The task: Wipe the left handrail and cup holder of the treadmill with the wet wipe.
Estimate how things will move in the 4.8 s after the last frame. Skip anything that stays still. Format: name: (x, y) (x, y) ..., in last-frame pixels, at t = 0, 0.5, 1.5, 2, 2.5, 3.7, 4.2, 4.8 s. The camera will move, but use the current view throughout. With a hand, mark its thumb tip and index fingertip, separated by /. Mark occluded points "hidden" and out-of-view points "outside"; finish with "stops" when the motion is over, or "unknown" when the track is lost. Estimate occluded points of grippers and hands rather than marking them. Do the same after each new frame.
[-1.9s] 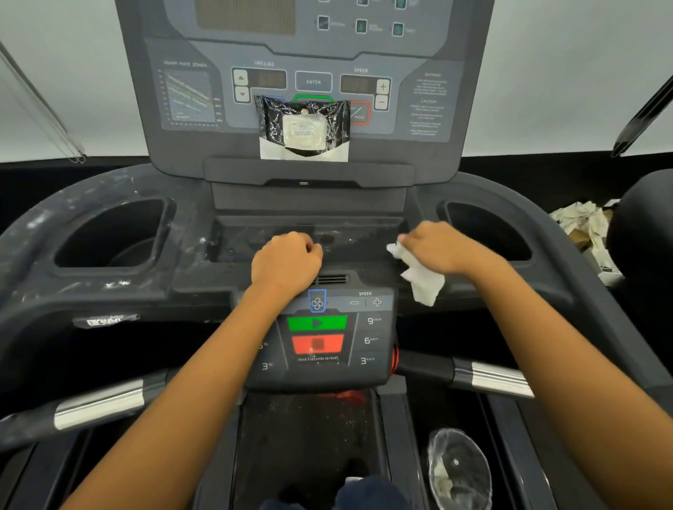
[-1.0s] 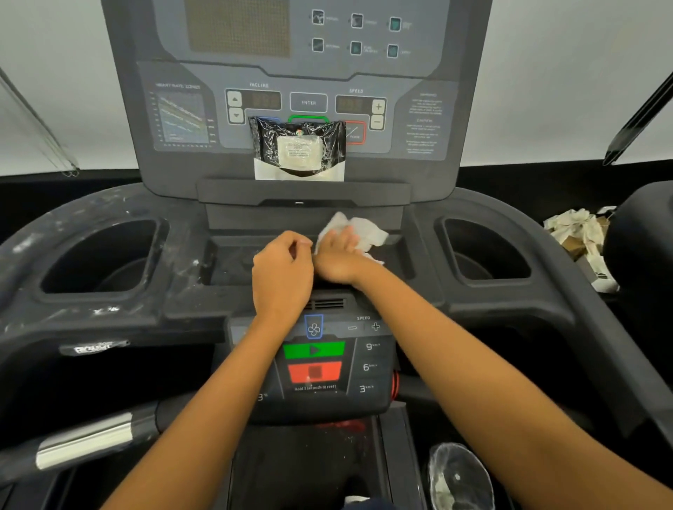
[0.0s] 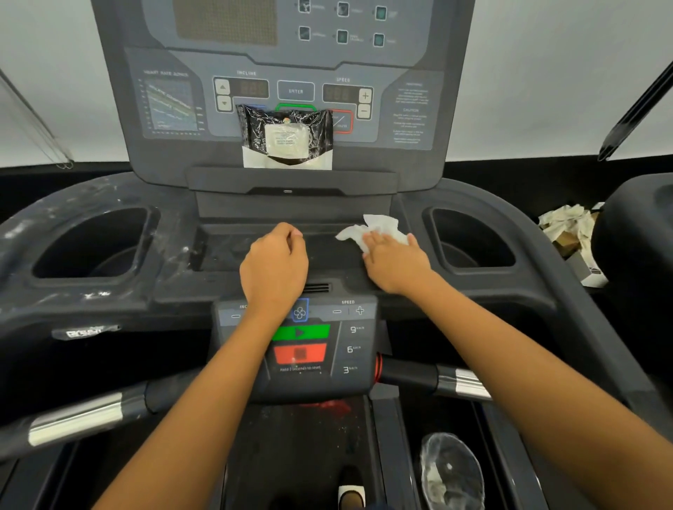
white wet wipe: (374, 232) (390, 249) (371, 239) (351, 260) (447, 284) (314, 215) (329, 247) (255, 249)
left hand: (290, 233)/(300, 240) (296, 236)/(298, 249) (295, 237)/(301, 246) (294, 235)/(303, 244) (294, 234)/(299, 247) (317, 204)/(312, 213) (278, 217)/(263, 202) (308, 239)/(232, 237)
right hand: (367, 251)/(367, 234) (384, 259)/(376, 255) (348, 249)/(352, 253) (348, 250)/(336, 273) (419, 308)/(419, 293) (326, 179)/(318, 181) (345, 206)/(344, 208) (377, 215)/(365, 219)

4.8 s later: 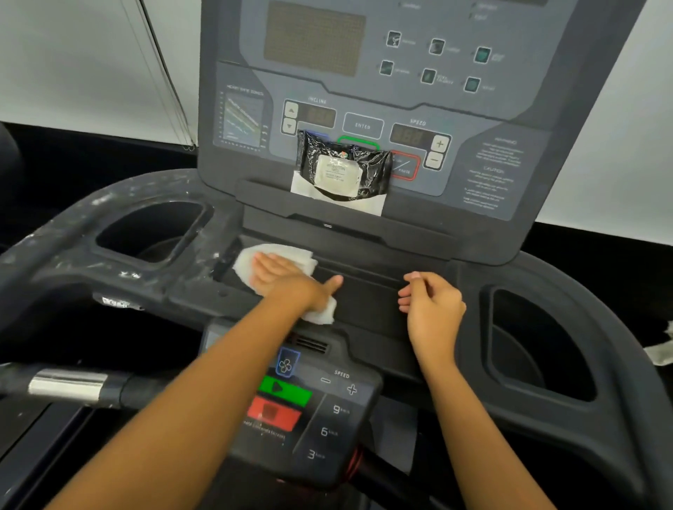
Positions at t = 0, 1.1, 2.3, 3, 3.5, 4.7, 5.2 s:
white wet wipe: (282, 273) (326, 275) (296, 298) (237, 276) (257, 253) (275, 267) (226, 273)
left hand: (339, 279)/(264, 254) (323, 301)/(324, 263) (284, 297)/(290, 298) (217, 270)/(226, 279) (236, 247)/(252, 237) (262, 263)/(265, 259) (210, 284)/(218, 282)
right hand: (419, 279)/(403, 279) (394, 290)/(379, 287) (362, 291)/(353, 289) (365, 282)/(354, 283) (289, 254)/(282, 260) (346, 279)/(336, 283) (343, 280)/(334, 282)

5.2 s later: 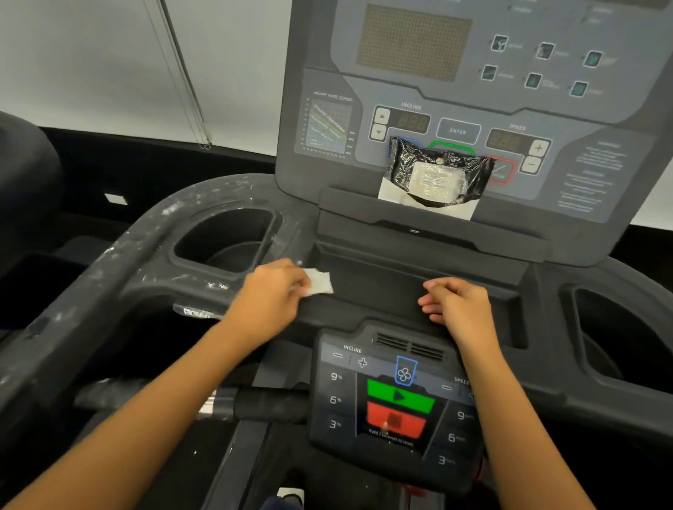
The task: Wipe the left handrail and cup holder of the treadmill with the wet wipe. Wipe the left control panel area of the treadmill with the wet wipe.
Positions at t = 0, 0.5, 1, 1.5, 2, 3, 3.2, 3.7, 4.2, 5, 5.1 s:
white wet wipe: (314, 282) (344, 284) (313, 278) (317, 241) (325, 244) (290, 237) (271, 238) (247, 241) (254, 243) (254, 245) (260, 251)
left hand: (300, 293)/(307, 291) (333, 302)/(338, 298) (298, 296)/(304, 297) (299, 247)/(308, 249) (308, 244)/(316, 245) (297, 215)/(293, 232) (260, 217)/(263, 233) (243, 203)/(258, 209) (236, 211)/(218, 190) (236, 211)/(248, 218) (245, 213)/(253, 221)
right hand: (432, 286)/(424, 288) (414, 287)/(408, 291) (342, 276)/(338, 279) (339, 272)/(334, 277) (347, 265)/(342, 271) (299, 226)/(299, 225) (291, 227)/(291, 230) (285, 207)/(302, 223) (276, 233)/(287, 208) (285, 222)/(293, 228) (288, 223)/(293, 227)

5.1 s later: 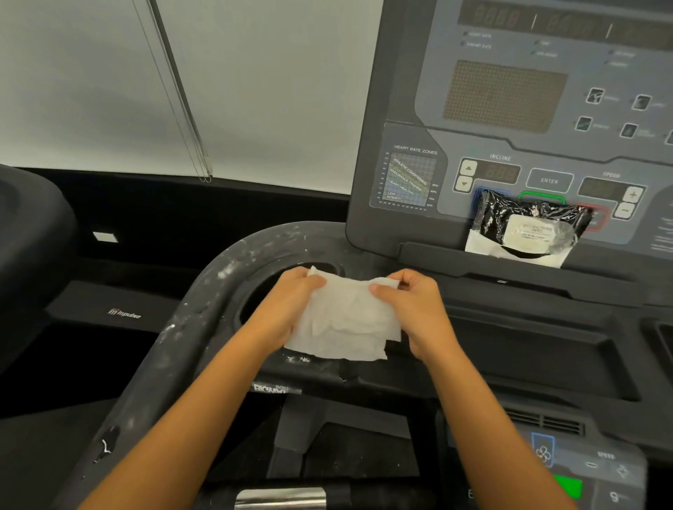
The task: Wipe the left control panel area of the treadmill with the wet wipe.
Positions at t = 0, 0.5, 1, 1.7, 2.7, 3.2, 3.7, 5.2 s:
white wet wipe: (344, 317) (366, 315) (355, 267) (318, 247) (351, 265) (345, 285) (336, 307) (335, 227)
left hand: (326, 277)/(331, 282) (410, 346)/(373, 294) (405, 275)/(376, 247) (294, 207)/(308, 233) (382, 279)/(351, 251) (363, 305)/(347, 285) (357, 322)/(346, 305) (373, 243)/(373, 241)
right hand: (372, 284)/(377, 288) (440, 282)/(428, 279) (430, 293)/(417, 291) (429, 299)/(419, 293) (439, 298)/(434, 293) (434, 298)/(440, 292) (427, 300)/(440, 291) (434, 297)/(449, 289)

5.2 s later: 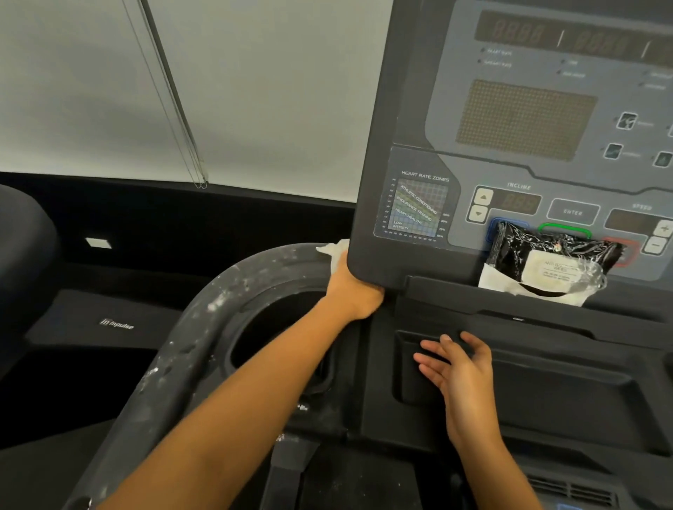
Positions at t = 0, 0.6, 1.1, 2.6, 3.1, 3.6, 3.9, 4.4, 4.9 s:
white wet wipe: (335, 252) (307, 243) (266, 250) (341, 286) (272, 293) (287, 284) (336, 298) (349, 298) (343, 327)
left hand: (377, 271)/(377, 266) (336, 258)/(330, 239) (300, 248)/(294, 244) (367, 313)/(368, 291) (290, 302)/(287, 291) (290, 295)/(277, 272) (370, 308)/(363, 289) (370, 320)/(369, 288) (364, 353)/(360, 314)
right hand: (444, 336)/(459, 324) (360, 332)/(356, 328) (325, 341)/(341, 297) (368, 323)/(391, 296) (372, 327)/(394, 300) (370, 325)/(394, 299) (368, 325)/(389, 298) (376, 321)/(387, 298) (394, 323)/(395, 305)

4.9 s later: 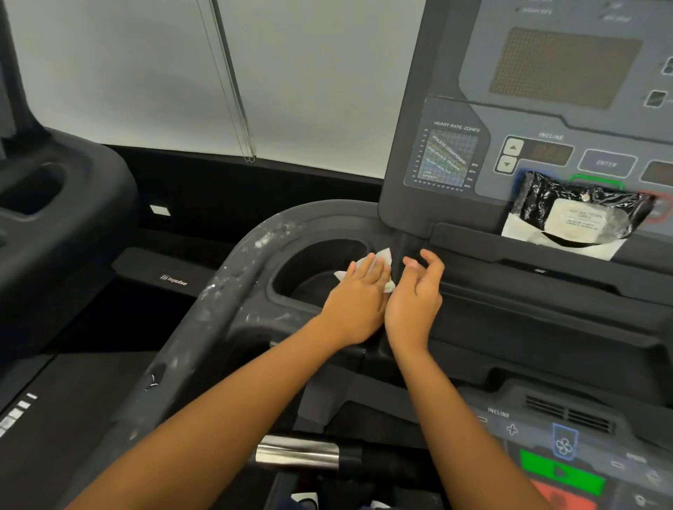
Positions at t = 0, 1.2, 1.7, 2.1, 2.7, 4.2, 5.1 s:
white wet wipe: (370, 270) (302, 211) (253, 244) (327, 207) (301, 226) (265, 276) (283, 324)
left hand: (388, 293)/(387, 261) (328, 213)/(321, 194) (281, 243)/(259, 220) (363, 214)/(358, 202) (320, 242)/(324, 216) (287, 282)/(282, 257) (298, 353)/(311, 318)
right hand: (416, 264)/(420, 250) (368, 269)/(380, 252) (356, 271)/(377, 250) (354, 266)/(378, 249) (354, 269)/(376, 254) (362, 283)/(374, 260) (394, 288)/(406, 262)

